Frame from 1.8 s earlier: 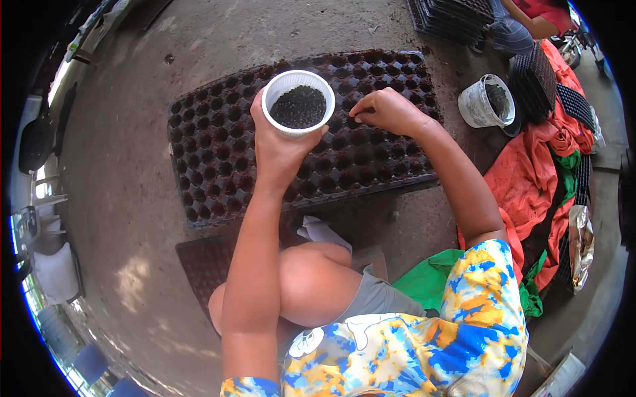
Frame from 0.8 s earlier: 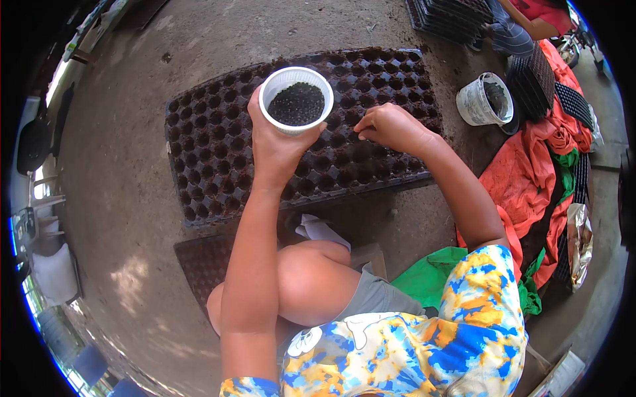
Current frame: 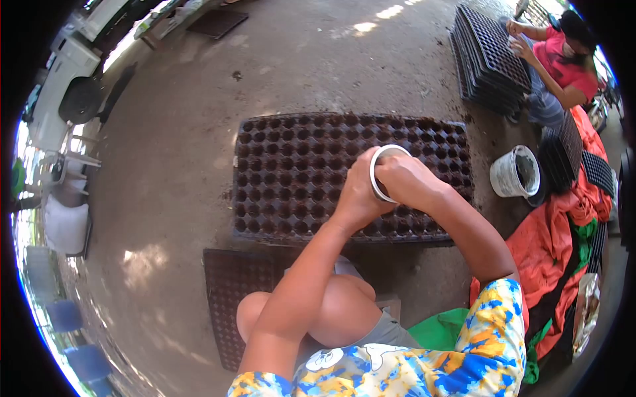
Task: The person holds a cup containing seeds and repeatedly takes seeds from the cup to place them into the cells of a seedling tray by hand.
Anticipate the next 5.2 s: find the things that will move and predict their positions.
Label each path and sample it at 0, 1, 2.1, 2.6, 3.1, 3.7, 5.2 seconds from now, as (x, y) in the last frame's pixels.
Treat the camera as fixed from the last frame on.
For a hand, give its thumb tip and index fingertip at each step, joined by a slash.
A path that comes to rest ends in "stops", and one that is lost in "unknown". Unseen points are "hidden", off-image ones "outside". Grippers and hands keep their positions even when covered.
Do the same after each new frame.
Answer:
white plastic cup of dark seeds: (389, 175) (371, 164) (377, 164) hidden hidden (377, 163) (376, 169)
left hand: (401, 199)/(381, 147) (386, 192)/(357, 142) (390, 190)/(362, 142) unknown
right hand: (386, 184)/(378, 177) (409, 205)/(406, 200) (413, 210)/(411, 206) (405, 209)/(407, 208) (413, 216)/(412, 213) (403, 210)/(407, 211) (398, 193)/(393, 187)

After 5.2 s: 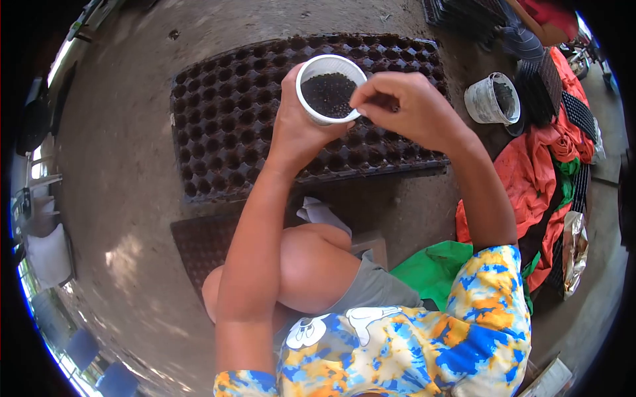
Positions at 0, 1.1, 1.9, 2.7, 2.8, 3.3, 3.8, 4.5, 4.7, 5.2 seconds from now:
white plastic cup of dark seeds: (331, 89) (333, 89) (304, 77) (306, 75) (307, 75) (311, 77) (321, 84) (307, 73) (304, 73) (297, 71)
left hand: (353, 122)/(311, 65) (351, 121)/(312, 65) (332, 104)/(276, 59) (334, 103)/(279, 58) unknown
right hand: (363, 114)/(356, 107) (357, 96)/(352, 89) (344, 139)/(333, 134) (342, 140)/(330, 134) (341, 141)/(330, 134) (344, 102)/(336, 94) (327, 84)/(318, 74) (347, 158)/(337, 155) (344, 143)/(335, 139) (341, 132)/(328, 127)

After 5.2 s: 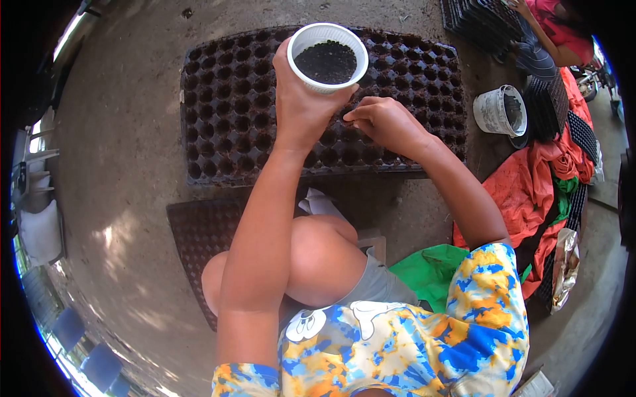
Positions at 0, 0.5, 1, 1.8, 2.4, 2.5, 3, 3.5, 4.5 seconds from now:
white plastic cup of dark seeds: (327, 58) (323, 56) (342, 66) (309, 59) (335, 58) (334, 58) (297, 53) (295, 50) (334, 62)
left hand: (358, 89)/(301, 38) (355, 85)/(296, 37) (368, 95)/(326, 37) (341, 85)/(285, 43) (369, 84)/(335, 36) (369, 84)/(336, 34) (332, 74)/(268, 38) (334, 72)/(264, 37) (359, 93)/(310, 38)
right hand: (359, 125)/(347, 119) (356, 114)/(344, 103) (325, 79)/(322, 70) (359, 67)/(353, 62) (320, 72)/(315, 69) (321, 71)/(315, 70) (369, 68)/(366, 64) (362, 80)/(357, 75) (366, 63)/(359, 56)

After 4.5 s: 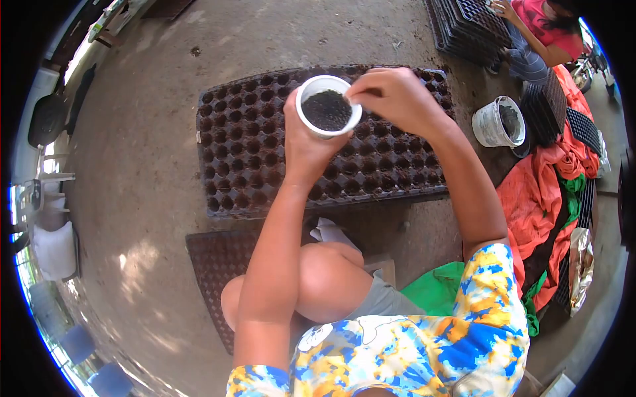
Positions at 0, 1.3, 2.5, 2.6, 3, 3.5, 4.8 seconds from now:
white plastic cup of dark seeds: (328, 106) (321, 104) (344, 112) (352, 117) (344, 114) (319, 103) (315, 101)
left hand: (352, 131)/(305, 86) (347, 127)/(297, 87) (367, 138)/(328, 89) (371, 141)/(339, 90) (365, 139)/(325, 89) (347, 126)/(296, 87) (344, 123)/(293, 83)
right hand: (355, 105)/(349, 99) (364, 129)/(366, 126) (355, 119)/(349, 116) (348, 124)/(342, 122) (346, 112)/(340, 106) (372, 166)/(367, 162) (362, 108)/(362, 103)

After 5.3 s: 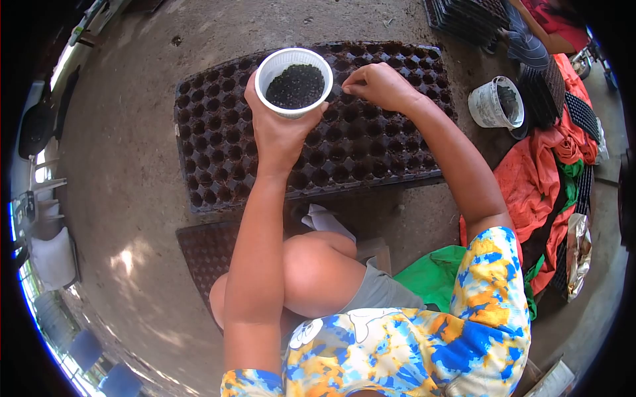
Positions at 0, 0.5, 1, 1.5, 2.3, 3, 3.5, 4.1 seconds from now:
white plastic cup of dark seeds: (294, 82) (293, 82) (293, 82) (293, 82) (300, 84) (264, 80) stops
right hand: (346, 89)/(347, 85) (353, 89)/(350, 84) (356, 111)/(355, 111) (354, 113)/(355, 112) (300, 92)/(296, 91) (326, 93)/(322, 88) (329, 89)/(328, 82) (330, 88)/(331, 88)

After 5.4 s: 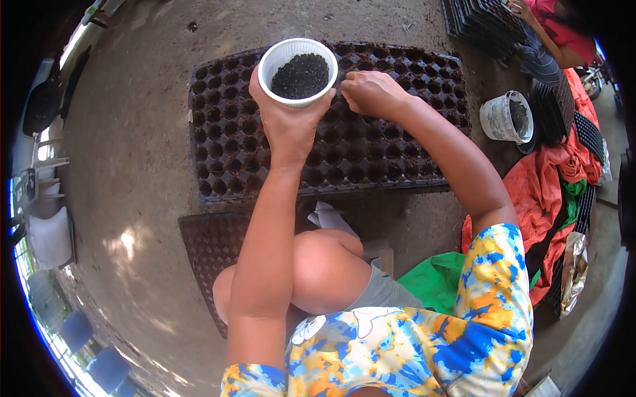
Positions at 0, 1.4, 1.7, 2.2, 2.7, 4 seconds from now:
white plastic cup of dark seeds: (298, 72) (313, 71) (302, 68) (297, 64) (296, 65) (302, 69)
left hand: (336, 93)/(269, 59) (349, 95)/(285, 54) (341, 88)/(276, 54) (337, 83)/(268, 54) (335, 82)/(269, 54) (340, 89)/(274, 56)
right hand: (350, 95)/(353, 94) (312, 76)/(306, 72) (335, 43)/(328, 38) (344, 58)/(342, 55) (343, 57)/(344, 53) (345, 43)/(338, 40)

